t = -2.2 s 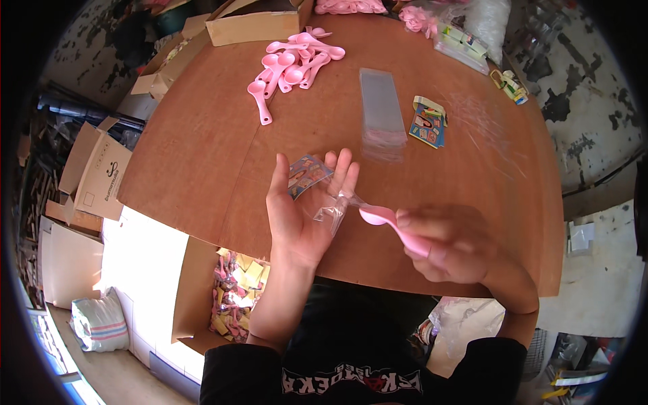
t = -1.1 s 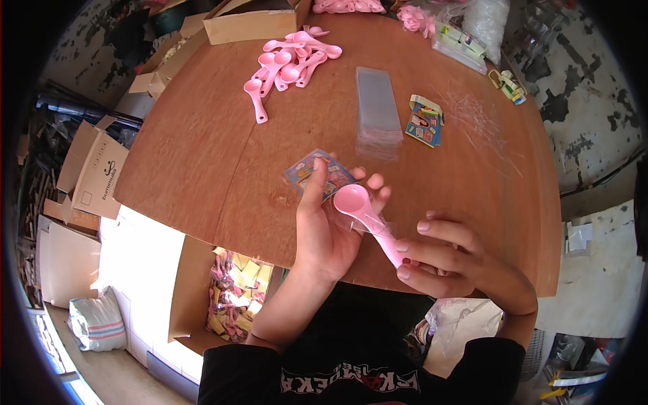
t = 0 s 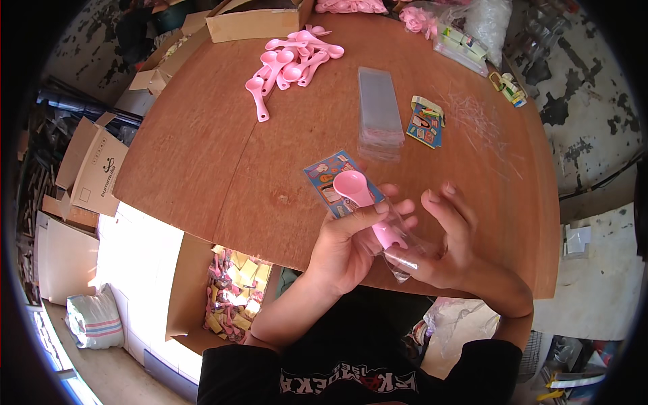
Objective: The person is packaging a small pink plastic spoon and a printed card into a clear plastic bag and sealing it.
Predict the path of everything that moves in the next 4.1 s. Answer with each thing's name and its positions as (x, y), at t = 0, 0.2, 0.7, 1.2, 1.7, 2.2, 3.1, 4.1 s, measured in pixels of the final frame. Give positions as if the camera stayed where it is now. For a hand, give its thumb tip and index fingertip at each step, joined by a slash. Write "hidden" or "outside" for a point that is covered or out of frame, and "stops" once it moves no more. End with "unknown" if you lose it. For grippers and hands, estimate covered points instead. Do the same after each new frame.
pink plastic spoon: (367, 206) (416, 192) (409, 185) (386, 229) hidden hidden (372, 183) (373, 202)
clear plastic bag: (369, 215) (401, 198) (420, 185) (402, 227) (412, 227) (414, 186) (388, 197) (389, 222)
printed card with yellow back: (335, 180) (375, 183) (415, 207) (379, 258) (386, 261) (395, 214) (383, 226) (383, 240)
left hand: (380, 205)/(381, 178) (366, 186)/(385, 175) (364, 170)/(362, 134) (398, 193)/(405, 176) (395, 212)/(418, 188) (390, 172)/(391, 146) (385, 195)/(388, 169) (354, 187)/(372, 188)
right hand: (392, 243)/(395, 243) (444, 217)/(457, 206) (443, 162)/(434, 151) (427, 184)/(428, 166) (444, 187)/(444, 181) (490, 125)/(492, 120) (407, 191)/(399, 179) (420, 201)/(408, 198)

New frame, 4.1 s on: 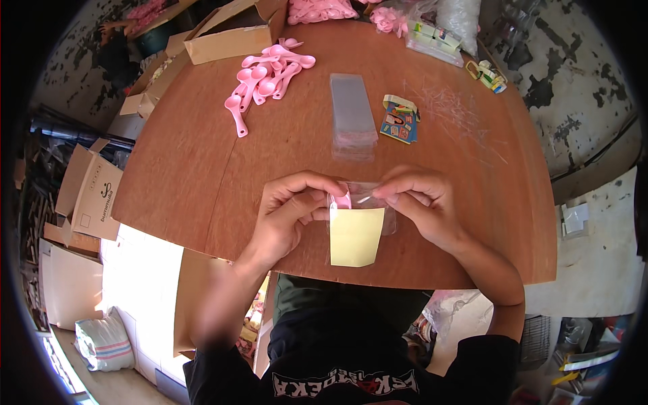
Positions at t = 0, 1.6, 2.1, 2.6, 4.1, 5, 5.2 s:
clear plastic bag: hidden (353, 122) (352, 126) (324, 95) (334, 175) (368, 153) (372, 159)
printed card with yellow back: (399, 123) (399, 123) (399, 123) (396, 126) (382, 136) (355, 162) (353, 165)
left hand: (321, 188)/(338, 188) (335, 147)/(344, 131) (342, 134)/(344, 107) (316, 106)/(321, 97) (359, 143)/(354, 108) (370, 156)/(372, 132) (376, 162)/(381, 139)
right hand: (390, 195)/(376, 193) (375, 145)/(371, 132) (372, 147)/(372, 137) (400, 139)/(400, 123) (414, 118)/(410, 117) (389, 165)/(373, 151) (387, 178)/(370, 156)

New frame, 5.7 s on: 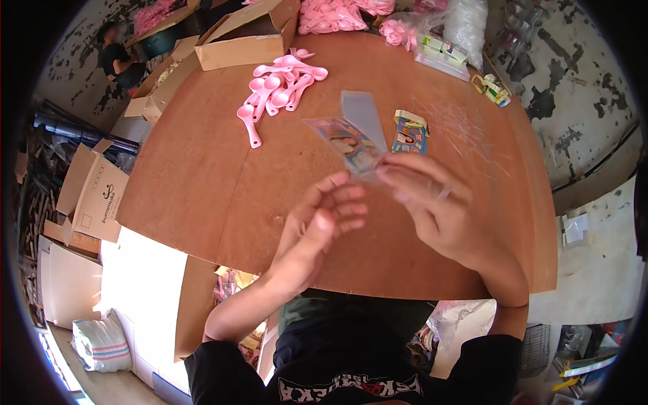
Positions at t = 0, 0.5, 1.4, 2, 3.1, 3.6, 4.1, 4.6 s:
pink plastic spoon: (249, 125) (249, 125) (370, 230) (387, 233) (360, 223) (432, 147) (389, 158) (378, 203)
clear plastic bag: (364, 154) (269, 224) (289, 212) (317, 211) (339, 216) (417, 147) (392, 145) (390, 221)
printed card with yellow back: (347, 143) (226, 205) (244, 197) (274, 197) (303, 198) (394, 159) (382, 209) (366, 264)
left hand: (321, 215)/(352, 181) (226, 197)/(240, 184) (244, 182)/(257, 176) (265, 183)/(283, 171) (309, 192)/(329, 185) (291, 196)/(292, 176) (408, 161)/(394, 124) (393, 196)/(403, 174)
right hand: (404, 193)/(384, 172) (292, 176)/(283, 163) (412, 244)/(408, 234) (425, 248)/(424, 241) (398, 247)/(400, 227) (458, 147)/(459, 141) (427, 132)/(426, 137) (423, 182)/(430, 176)

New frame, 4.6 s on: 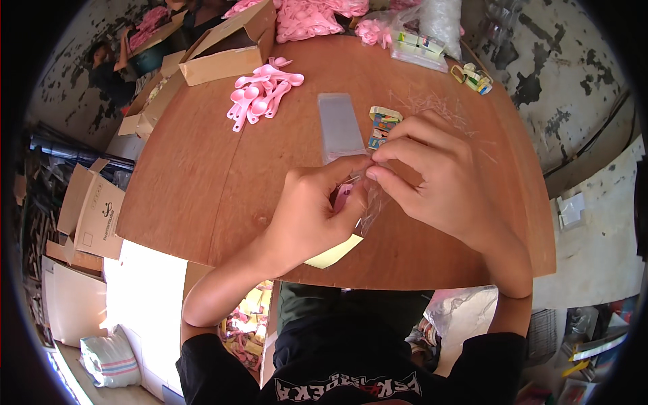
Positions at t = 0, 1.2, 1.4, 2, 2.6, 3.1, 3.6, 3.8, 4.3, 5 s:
pink plastic spoon: (343, 194) (333, 164) (353, 168) (339, 167) (343, 174) (342, 177) hidden hidden hidden hidden
clear plastic bag: (356, 211) (360, 174) (362, 161) (357, 180) (358, 194) (358, 197) hidden hidden hidden hidden
printed card with yellow back: (334, 252) (349, 203) (360, 189) (353, 206) (356, 212) (353, 216) hidden hidden hidden hidden
clear plastic bag: hidden hidden hidden hidden hidden hidden (339, 131) (339, 131) (337, 123) (337, 159)
left hand: (359, 187)/(367, 165) (352, 157)/(351, 151) (344, 153)/(341, 128) (346, 175)/(346, 153) (330, 165)/(343, 155) (343, 187)/(346, 169) (265, 303)/(266, 287) (266, 328)/(260, 305) (320, 185)/(333, 169) (315, 157)/(329, 147)
right hand: (384, 170)/(390, 164) (384, 178)/(378, 145) (370, 163)/(368, 152) (375, 171)/(368, 162) (385, 167)/(376, 161) (382, 185)/(374, 176) (377, 159)/(373, 142) (350, 174)/(344, 151) (353, 168)/(350, 141) (362, 175)/(354, 150)

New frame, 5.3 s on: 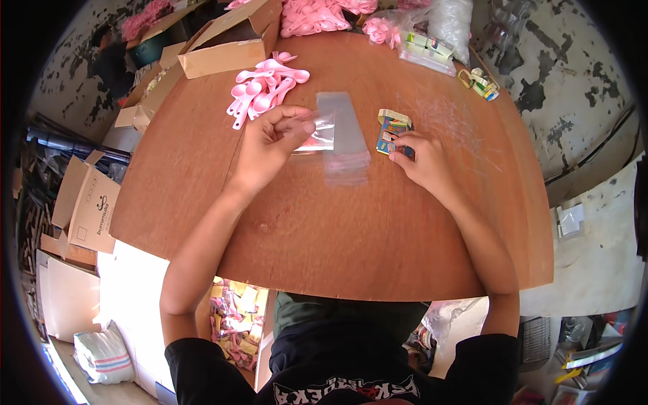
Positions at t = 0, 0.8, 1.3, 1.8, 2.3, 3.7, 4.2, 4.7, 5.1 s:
clear plastic bag: (312, 133) (335, 197) (335, 196) (359, 184) (367, 171) (281, 230) (286, 230) (258, 238) (262, 236)
printed card with yellow back: (393, 138) (375, 137) (338, 191) (347, 201) hidden (259, 223) (260, 215) (221, 218) (224, 213)
left hand: (313, 126)/(313, 117) (344, 179)/(345, 178) (355, 183)/(357, 180) (370, 184)/(376, 159) (389, 220)/(403, 188) (270, 222)/(274, 178) (276, 221)/(284, 183) (224, 213)/(232, 187) (233, 209)/(241, 186)
right hand: (395, 152)/(396, 140) (417, 127)/(409, 125) (375, 170)/(364, 168) (387, 198)/(368, 177) (389, 198)/(377, 176) (327, 265)/(311, 240) (323, 274)/(315, 242) (305, 98)/(291, 84) (299, 93)/(289, 87)

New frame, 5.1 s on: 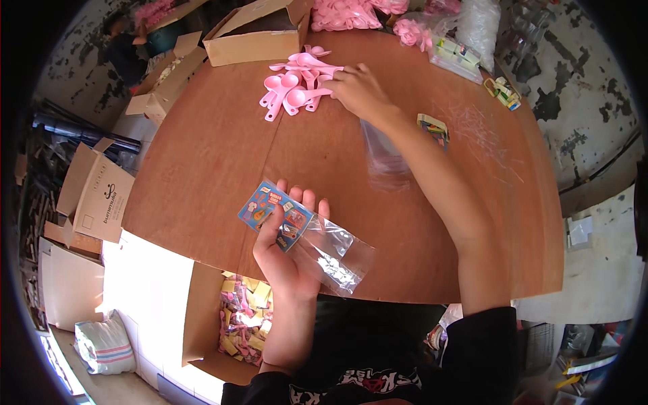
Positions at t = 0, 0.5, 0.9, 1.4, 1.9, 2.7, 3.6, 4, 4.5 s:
clear plastic bag: (309, 239) (304, 222) (343, 236) (414, 216) (428, 234) (447, 271) (418, 218) (404, 218) (405, 236)
printed card with yellow back: (275, 215) (264, 208) (303, 220) (389, 218) (420, 269) (427, 306) (412, 249) (400, 248) (401, 259)
pink plastic spoon: (308, 95) (395, 231) (392, 246) (425, 209) hidden hidden hidden (391, 218) (391, 220)
left hand: (277, 209)/(285, 184) (253, 196)/(262, 178) (302, 211)/(303, 183) (322, 205)/(329, 184) (421, 209)/(429, 196) (432, 256)/(445, 237) (408, 209)/(412, 189) (396, 222)/(400, 202) (379, 214)/(388, 199)
right hand: (335, 90)/(326, 83) (427, 252)/(422, 239) (424, 274)/(420, 249) (464, 215)/(463, 203) (453, 213)/(456, 206) (469, 231)/(474, 231) (416, 238)/(412, 213) (424, 220)/(416, 208) (435, 211)/(425, 201)

